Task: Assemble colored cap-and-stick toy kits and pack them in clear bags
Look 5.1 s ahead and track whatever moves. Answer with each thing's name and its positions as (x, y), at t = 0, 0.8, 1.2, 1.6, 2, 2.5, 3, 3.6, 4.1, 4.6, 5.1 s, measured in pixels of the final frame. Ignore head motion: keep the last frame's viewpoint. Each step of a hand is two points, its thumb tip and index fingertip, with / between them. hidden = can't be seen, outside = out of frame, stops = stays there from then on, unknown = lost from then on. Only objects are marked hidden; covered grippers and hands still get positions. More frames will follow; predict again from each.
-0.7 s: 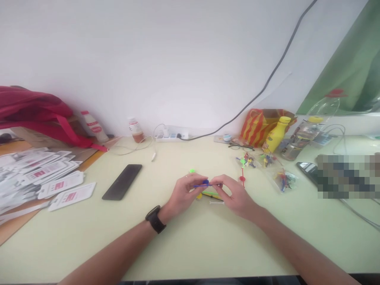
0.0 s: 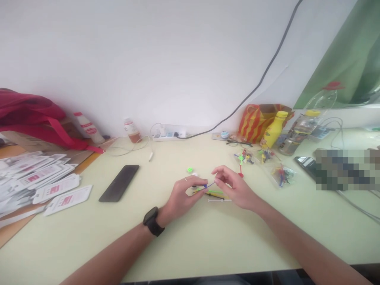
blue cap: (205, 186) (208, 183) (207, 182) (208, 185) (208, 183) (207, 183) (208, 184) (208, 184) (222, 170) (238, 173) (255, 176)
blue stick: (207, 187) (210, 185) (209, 185) (210, 187) (210, 185) (209, 184) (210, 185) (210, 184) (223, 170) (257, 178) (256, 176)
left hand: (207, 191)/(209, 185) (208, 189)/(209, 183) (206, 187)/(206, 181) (208, 189)/(208, 184) (207, 189)/(208, 183) (207, 187)/(206, 182) (207, 188)/(207, 183) (208, 188)/(206, 183) (202, 183)/(203, 177) (189, 186)/(198, 175) (195, 182)/(198, 174)
right hand: (216, 179)/(213, 176) (221, 173)/(218, 171) (220, 176)/(227, 195) (213, 184)/(216, 183) (215, 180)/(212, 170) (215, 180)/(221, 184) (214, 183)/(212, 174) (213, 184)/(216, 180) (223, 170)/(223, 171) (253, 168)/(253, 164) (217, 194)/(211, 194)

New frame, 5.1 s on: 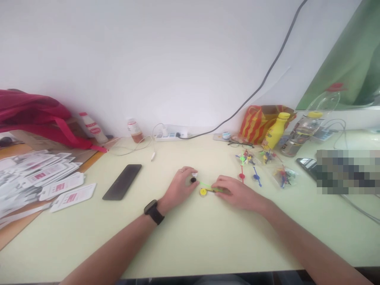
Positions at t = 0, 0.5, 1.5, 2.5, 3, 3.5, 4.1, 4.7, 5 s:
green cap: (192, 169) (192, 169) (192, 169) (192, 169) (192, 169) (193, 168) (195, 167) (208, 186) (215, 199)
green stick: (214, 188) (216, 180) (221, 170) (210, 185) (212, 186) (224, 166) (223, 169) (205, 185) (203, 184)
black cap: (193, 180) (192, 180) (185, 177) stops
black stick: (216, 192) (218, 182) hidden (219, 171) stops
white cap: (195, 174) (200, 176) (209, 190) (207, 185) (207, 187) (192, 170) (190, 171) stops
yellow cap: (203, 192) (197, 182) hidden hidden hidden (192, 182) stops
yellow stick: (217, 190) (221, 181) (218, 170) (228, 171) stops
left hand: (197, 181)/(200, 174) (200, 188)/(205, 174) (211, 194)/(213, 189) (210, 190)/(211, 184) (209, 194)/(210, 187) (194, 172)/(193, 170) (197, 177)/(198, 173) (204, 188)/(208, 182) (205, 185)/(205, 185)
right hand: (219, 194)/(213, 193) (222, 184)/(219, 187) (225, 172)/(223, 174) (214, 186)/(215, 186) (217, 184)/(215, 186) (231, 166)/(229, 166) (228, 169)/(224, 169) (216, 184)/(211, 182) (219, 182)/(214, 178)

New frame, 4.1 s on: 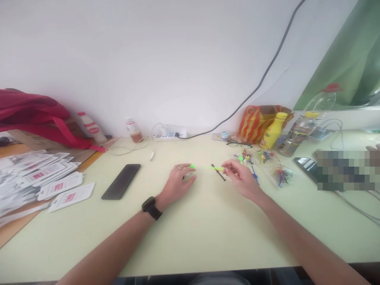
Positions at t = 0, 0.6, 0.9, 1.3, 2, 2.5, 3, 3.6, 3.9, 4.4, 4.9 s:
green cap: (192, 167) (205, 186) (212, 198) (212, 198) (204, 184) (204, 181) (205, 185) (212, 190) (206, 183) stops
green stick: (220, 169) (203, 185) (201, 184) (213, 180) (205, 185) (207, 182) (207, 185) (212, 194) (208, 189) (208, 184) (209, 188)
left hand: (195, 177)/(196, 173) (202, 188)/(206, 182) (203, 185)/(203, 185) (217, 216)/(222, 198) (205, 182)/(201, 184) (204, 185)/(208, 179) (204, 191)/(207, 184) (209, 194)/(212, 192) (207, 186)/(208, 181) (206, 186)/(205, 180) (208, 189)/(208, 182)
right hand: (225, 169)/(222, 169) (214, 184)/(208, 182) (217, 182)/(211, 178) (224, 171)/(221, 168) (219, 178)/(217, 173) (216, 180)/(213, 176) (216, 182)/(210, 179) (215, 179)/(211, 175) (219, 178)/(215, 173) (217, 181)/(223, 190) (213, 183)/(212, 177)

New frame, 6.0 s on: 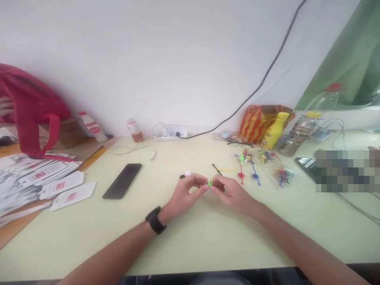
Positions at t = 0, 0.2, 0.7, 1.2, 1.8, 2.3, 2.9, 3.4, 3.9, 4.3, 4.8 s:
green cap: (210, 184) (219, 175) hidden hidden (248, 173) stops
green stick: (211, 183) (219, 176) hidden hidden (249, 175) stops
black cap: (182, 177) (182, 177) (190, 178) (196, 180) (197, 174) (197, 176) (203, 179) (205, 182) (205, 184) stops
black stick: (218, 170) (218, 170) (218, 170) (218, 170) (216, 170) (213, 171) (199, 180) (201, 185) (203, 187) (205, 188) (211, 185)
yellow cap: hidden (192, 183) (196, 182) (203, 184) (203, 184) (203, 184) (203, 184) hidden hidden hidden hidden
left hand: (208, 188)/(209, 184) (206, 186)/(206, 178) (199, 186)/(202, 176) (197, 183)/(202, 176) (199, 179)/(200, 175) (202, 179)/(199, 172) (209, 188)/(207, 177) (207, 189)/(209, 181) (206, 189)/(208, 184) (206, 191)/(206, 187) (209, 191)/(209, 187)
right hand: (212, 188)/(214, 192) (222, 176)/(226, 183) (248, 173)/(254, 177) (236, 171)/(234, 169) (218, 184)/(213, 174) (219, 176)/(214, 175) (217, 179)/(213, 178) (215, 183)/(212, 185) (216, 185)/(214, 189) (215, 183)/(213, 186) (217, 178)/(213, 177)

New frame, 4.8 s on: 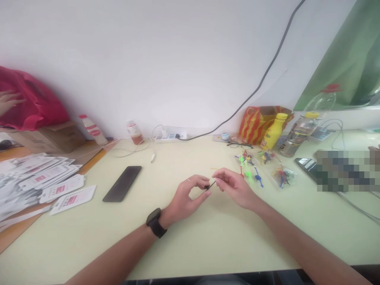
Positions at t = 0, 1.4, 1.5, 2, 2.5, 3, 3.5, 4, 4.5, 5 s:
left hand: (209, 192)/(209, 188) (209, 190)/(207, 185) (208, 188)/(206, 183) (206, 186)/(206, 181) (207, 187)/(207, 182) (207, 188)/(205, 183) (209, 191)/(206, 186) (207, 186)/(205, 182) stops
right hand: (217, 179)/(213, 179) (216, 182)/(213, 176) (218, 182)/(216, 170) (216, 182)/(225, 193) (213, 186)/(213, 178) (218, 178)/(227, 196) (212, 187)/(215, 185) (217, 184)/(215, 176) (212, 188)/(215, 189) (216, 187)/(214, 169)

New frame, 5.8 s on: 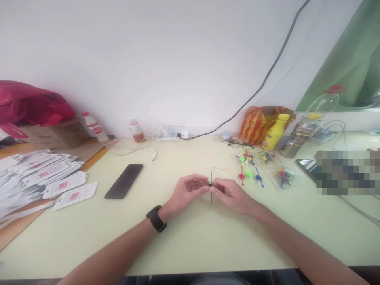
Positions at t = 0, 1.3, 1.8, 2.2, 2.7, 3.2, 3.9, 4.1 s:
black cap: (210, 184) hidden (235, 171) stops
black stick: (211, 187) (234, 169) stops
white cap: hidden (197, 179) (203, 181) (208, 184) (206, 184) (206, 185) (209, 189) (210, 189)
white stick: hidden (219, 179) (221, 178) (212, 184) stops
left hand: (210, 189)/(209, 182) (198, 183)/(202, 177) (208, 187)/(204, 183) (212, 191)/(211, 183) (212, 191)/(213, 184) (209, 190)/(211, 183) (209, 193)/(213, 189) (210, 194)/(214, 188)
right hand: (211, 188)/(219, 196) (227, 180)/(227, 184) (219, 179)/(222, 181) (213, 184)/(208, 183) (214, 185)/(212, 184) (215, 183)/(214, 186) (214, 185)/(213, 186) (215, 183)/(215, 183)

